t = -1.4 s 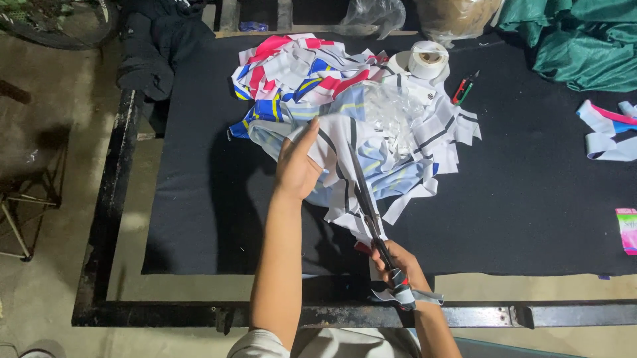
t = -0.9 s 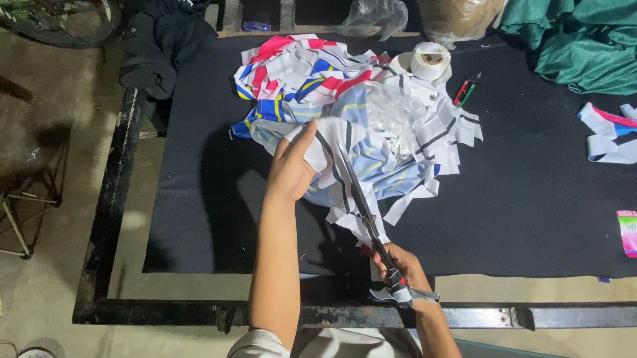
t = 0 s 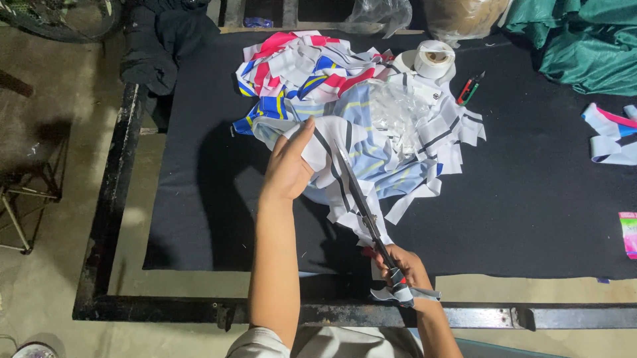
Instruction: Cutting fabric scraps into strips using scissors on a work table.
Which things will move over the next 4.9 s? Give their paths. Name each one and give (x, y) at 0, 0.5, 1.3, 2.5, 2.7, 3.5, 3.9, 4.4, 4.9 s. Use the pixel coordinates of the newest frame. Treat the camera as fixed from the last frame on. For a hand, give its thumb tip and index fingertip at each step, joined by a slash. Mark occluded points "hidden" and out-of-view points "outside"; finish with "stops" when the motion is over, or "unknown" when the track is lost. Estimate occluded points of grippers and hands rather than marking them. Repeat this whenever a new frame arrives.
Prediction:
large scissors with red cloth-wrapped handles: (373, 234) (373, 233) (403, 261) (396, 263) (399, 263) (403, 250) (401, 246) (396, 243) (386, 233)
white fabric with black stripes: (336, 175) (337, 174) (334, 177) (333, 175) (339, 175) (361, 184) (354, 184) (347, 181) (343, 179)
left hand: (310, 123)/(314, 110) (308, 122)/(311, 111) (302, 119)/(311, 124) (303, 128)/(303, 105) (305, 133)/(307, 103) (338, 173)/(346, 146) (334, 157)/(321, 115) (323, 147)/(315, 106) (331, 143)/(330, 116)
right hand: (404, 271)/(381, 266) (387, 266)/(378, 262) (432, 301)/(403, 291) (428, 306)/(391, 284) (426, 308)/(390, 284) (425, 301)/(390, 265) (423, 292)/(392, 265) (422, 289)/(392, 266) (405, 282)/(388, 261)

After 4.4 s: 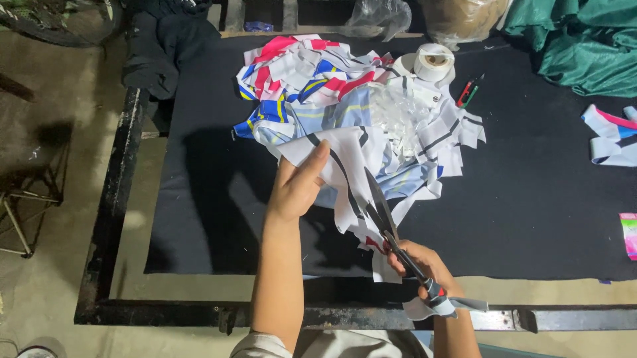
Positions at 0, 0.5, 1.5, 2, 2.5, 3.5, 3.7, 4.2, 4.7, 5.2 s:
large scissors with red cloth-wrapped handles: (397, 246) (387, 236) (385, 237) (383, 236) (381, 234) (448, 253) (462, 195) (453, 161) (461, 168) (461, 168)
white fabric with black stripes: (348, 184) (344, 182) (340, 183) (339, 184) (339, 183) (339, 183) (343, 185) (344, 196) (387, 217) (370, 145)
left hand: (324, 150)/(316, 110) (331, 147)/(331, 119) (318, 134)/(321, 132) (321, 129)/(310, 108) (322, 132)/(315, 117) (311, 128)/(316, 128) (322, 128)/(330, 139) (344, 142)/(346, 163) (387, 199)/(391, 216) (355, 148)/(349, 143)
right hand: (423, 292)/(394, 269) (406, 285)/(389, 264) (403, 286)/(388, 267) (395, 279)/(386, 266) (399, 275)/(385, 268) (461, 293)/(451, 263) (455, 233)/(459, 225) (445, 203)/(472, 187) (415, 156)/(399, 160) (402, 99)/(418, 80)

